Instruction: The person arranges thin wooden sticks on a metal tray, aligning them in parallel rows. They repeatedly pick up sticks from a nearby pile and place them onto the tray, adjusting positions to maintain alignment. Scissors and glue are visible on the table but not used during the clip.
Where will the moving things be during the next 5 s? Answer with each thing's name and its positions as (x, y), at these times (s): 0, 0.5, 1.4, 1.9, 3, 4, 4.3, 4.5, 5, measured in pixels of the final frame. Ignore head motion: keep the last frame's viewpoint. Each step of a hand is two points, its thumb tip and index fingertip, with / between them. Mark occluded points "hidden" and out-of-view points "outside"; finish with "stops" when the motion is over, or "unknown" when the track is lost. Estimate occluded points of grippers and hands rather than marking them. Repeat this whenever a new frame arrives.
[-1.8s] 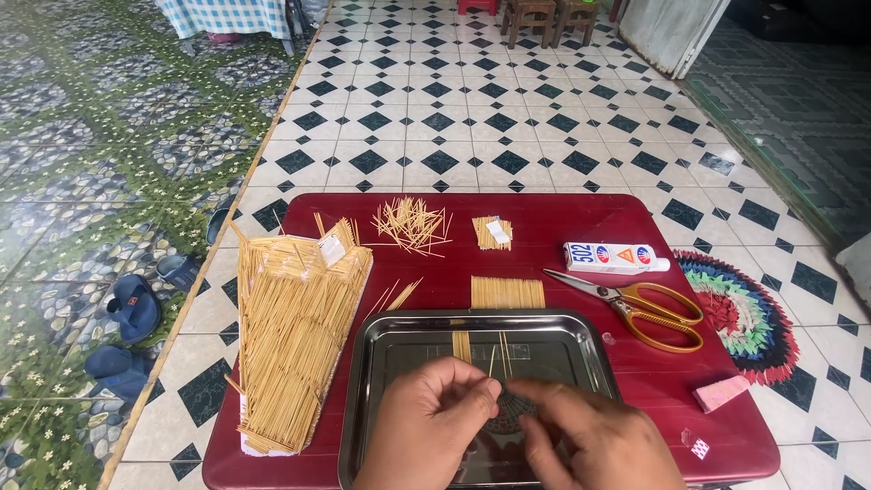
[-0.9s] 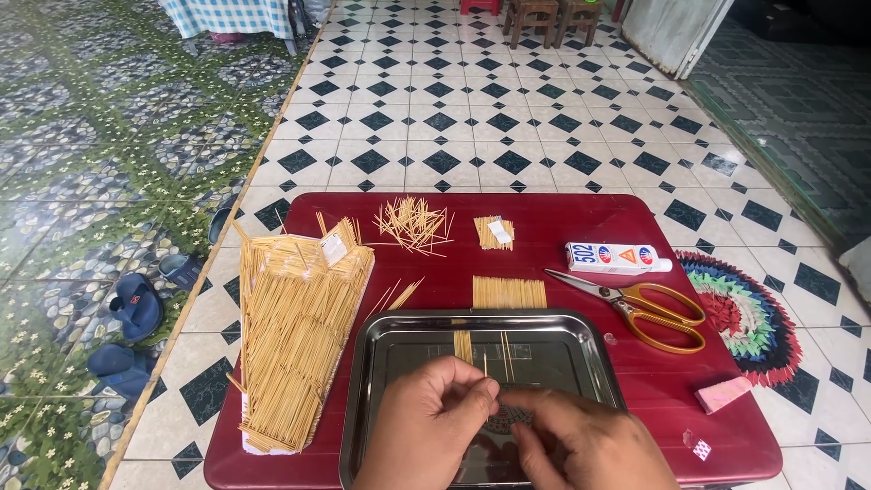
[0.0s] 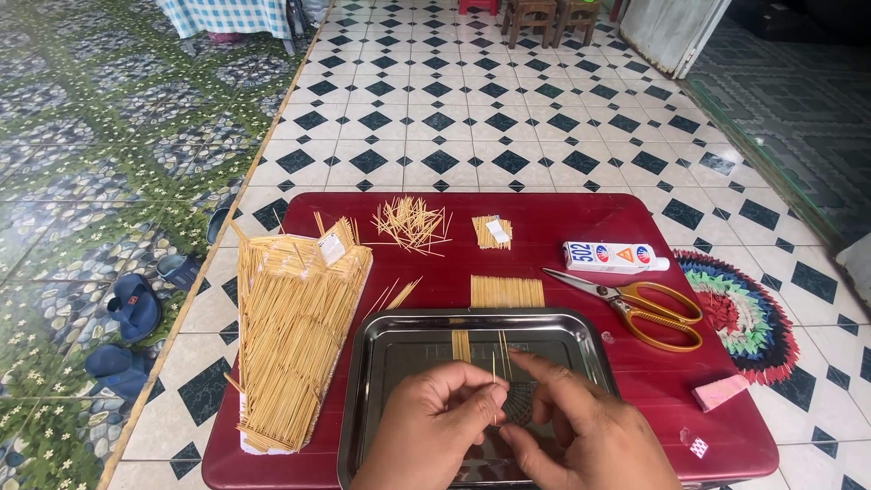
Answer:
thin wooden toothpick: (494, 377) (506, 399) (502, 393) (499, 334) (504, 353) stops
left hand: (501, 391)/(509, 394) (515, 409)/(518, 407) (507, 375)/(506, 384) (481, 319)/(487, 318) (494, 350)/(496, 329) (498, 357)/(498, 333) (503, 361)/(499, 334) stops
right hand: (508, 436)/(515, 352) (507, 452)/(514, 358) (508, 416)/(517, 398) (543, 365)/(545, 379) (519, 358)/(529, 381) (515, 372)/(527, 388) (526, 380)/(522, 376) (533, 383)/(524, 371) (532, 390)/(519, 378)

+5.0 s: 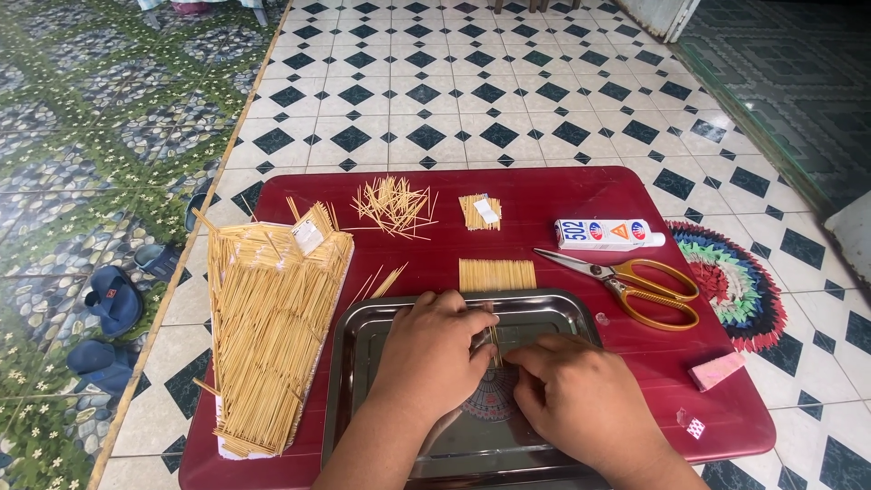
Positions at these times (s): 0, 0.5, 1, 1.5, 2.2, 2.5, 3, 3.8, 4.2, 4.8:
clear plastic protractor: (487, 393) (487, 393) (487, 393) (487, 393) (487, 393) (487, 393) (487, 393) (503, 418) (501, 418) (497, 422)
left hand: (494, 348)/(493, 318) (491, 350)/(491, 314) (493, 353)/(482, 315) (492, 358)/(491, 332) (442, 314)/(442, 302) (479, 346)/(475, 319) (492, 425)/(469, 373) (486, 447)/(482, 391) (483, 446)/(488, 395) (508, 365)/(492, 315)
right hand: (525, 376)/(511, 364) (524, 374)/(509, 356) (596, 334)/(585, 322) (523, 384)/(498, 356) (562, 351)/(548, 328) (694, 322)/(682, 304) (586, 354)/(577, 339) (515, 465)/(513, 405) (515, 467)/(518, 412) (507, 467)/(507, 410)

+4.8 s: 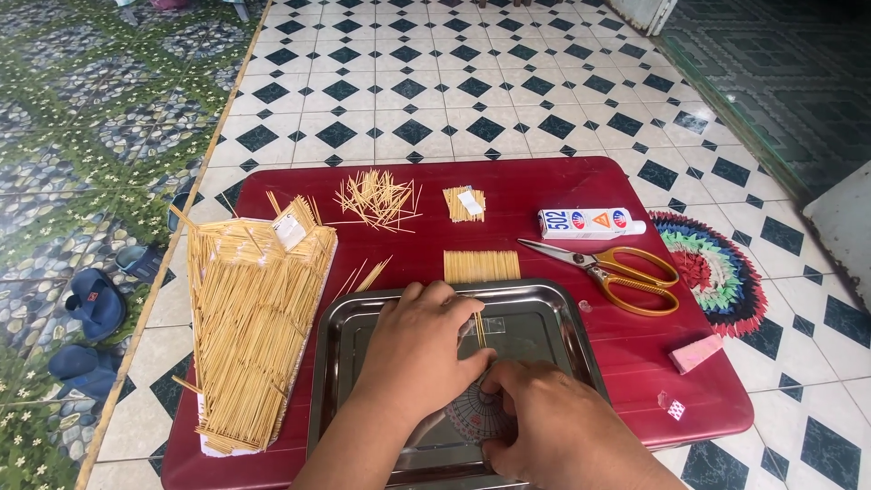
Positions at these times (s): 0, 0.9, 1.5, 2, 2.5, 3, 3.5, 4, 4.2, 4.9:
clear plastic protractor: (480, 411) (553, 394) (518, 314) (507, 321) stops
right hand: (492, 455)/(492, 399) (554, 391)/(568, 417) (519, 325)/(531, 363) (507, 330)/(522, 373) (508, 331)/(538, 376) (509, 327)/(537, 375) (507, 325)/(524, 370) (507, 325)/(528, 372) (506, 325)/(524, 373) (508, 326)/(530, 367)

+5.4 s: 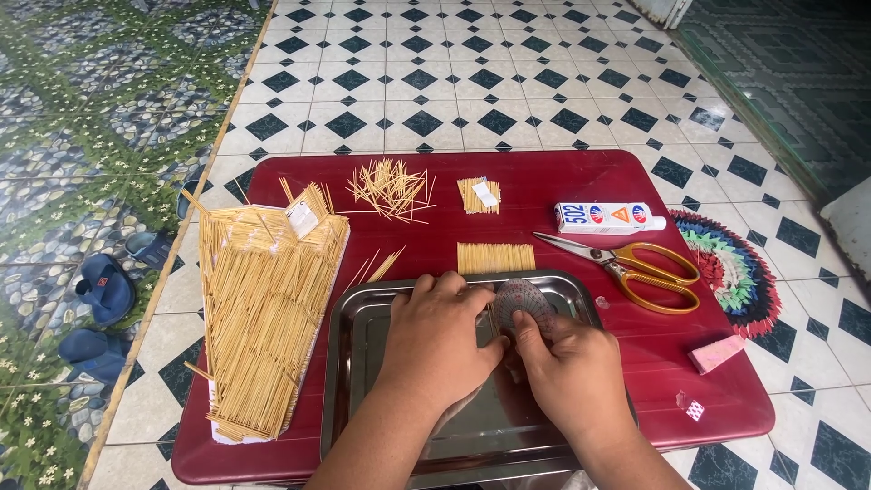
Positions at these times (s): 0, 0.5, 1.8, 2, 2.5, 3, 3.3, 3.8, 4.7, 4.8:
clear plastic protractor: (521, 312) (566, 312) (497, 311) (495, 313) (494, 312) (495, 315) (565, 311) (632, 323) hidden hidden
left hand: (506, 339)/(489, 294) (508, 341)/(490, 298) (509, 339)/(483, 306) (509, 341)/(481, 310) (507, 341)/(481, 315) (504, 339)/(481, 317) (509, 338)/(493, 300) (480, 298)/(470, 276) (365, 260)/(368, 241) (370, 257)/(371, 237)
right hand: (522, 318)/(533, 361) (574, 310)/(590, 346) (520, 320)/(494, 303) (519, 317)/(490, 301) (518, 317)/(491, 306) (515, 320)/(497, 310) (583, 310)/(578, 299) (654, 324)/(644, 331) (658, 290)/(650, 290) (660, 287)/(653, 292)

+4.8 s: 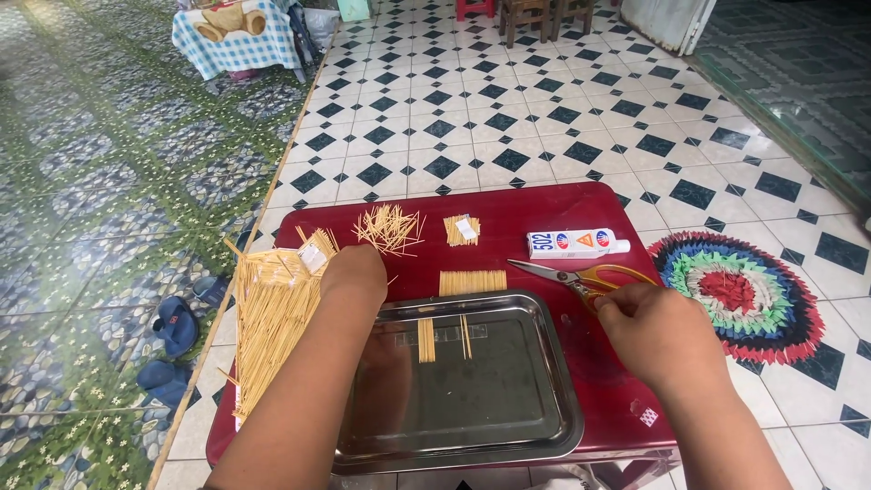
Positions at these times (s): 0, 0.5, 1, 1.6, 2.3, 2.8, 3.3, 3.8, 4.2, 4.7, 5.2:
thin wooden toothpick: hidden hidden (425, 365) (443, 390) (446, 378) (442, 363) (442, 360) (461, 343) (445, 346) (450, 366) (431, 349)
thin wooden toothpick: hidden hidden (426, 367) (442, 390) (444, 381) (435, 357) (431, 354) (407, 350) hidden hidden hidden
left hand: (367, 288)/(370, 271) (380, 291)/(368, 279) (423, 340)/(425, 349) (444, 375)/(446, 381) (447, 376)/(446, 373) (440, 360)/(441, 362) (434, 350)/(441, 359) (408, 367)/(415, 356) (451, 356)/(448, 371) (447, 374)/(449, 379) (447, 364)/(441, 382)
right hand: (604, 303)/(606, 308) (607, 301)/(604, 308) (475, 376)/(482, 309) (440, 440)/(445, 343) (442, 422)/(450, 360) (450, 389)/(452, 394) (456, 383)/(459, 390) (470, 363)/(475, 380) (456, 380)/(457, 378) (476, 384)/(455, 349) (474, 388)/(468, 389)

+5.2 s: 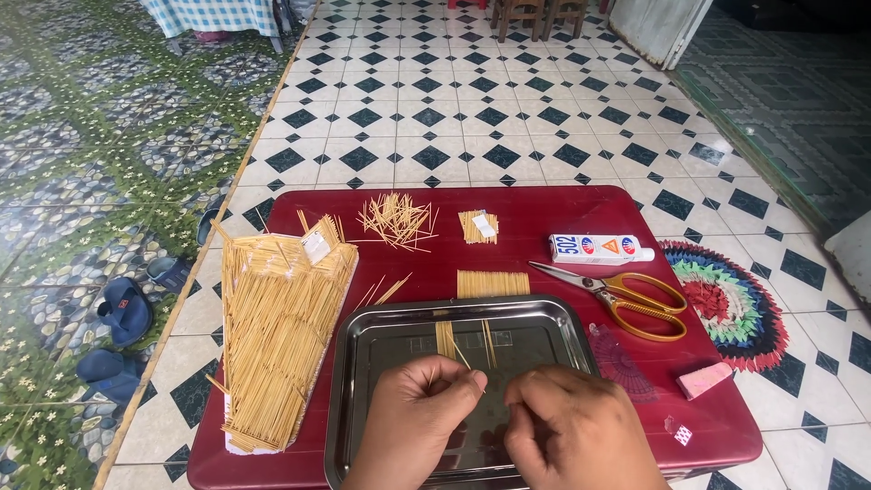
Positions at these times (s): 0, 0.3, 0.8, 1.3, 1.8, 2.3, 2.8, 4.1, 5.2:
thin wooden toothpick: (464, 361) (482, 372) (494, 382) (480, 373) (485, 385) (483, 381) (486, 387) (518, 373) (490, 382)
thin wooden toothpick: hidden hidden (456, 399) hidden hidden hidden hidden (438, 390) hidden
left hand: (482, 379)/(476, 398) (490, 411)/(482, 422) (503, 414)/(488, 429) (494, 382)/(490, 391) (491, 394)/(491, 404) (485, 407)/(452, 423) (495, 391)/(491, 408) (486, 405)/(486, 418) (492, 386)/(491, 399)
right hand: (521, 409)/(514, 410) (506, 401)/(495, 358) (495, 397)/(489, 374) (494, 403)/(499, 407) (518, 407)/(487, 366) (511, 423)/(466, 373) (514, 408)/(498, 396) (537, 351)/(534, 365) (485, 436)/(498, 344)

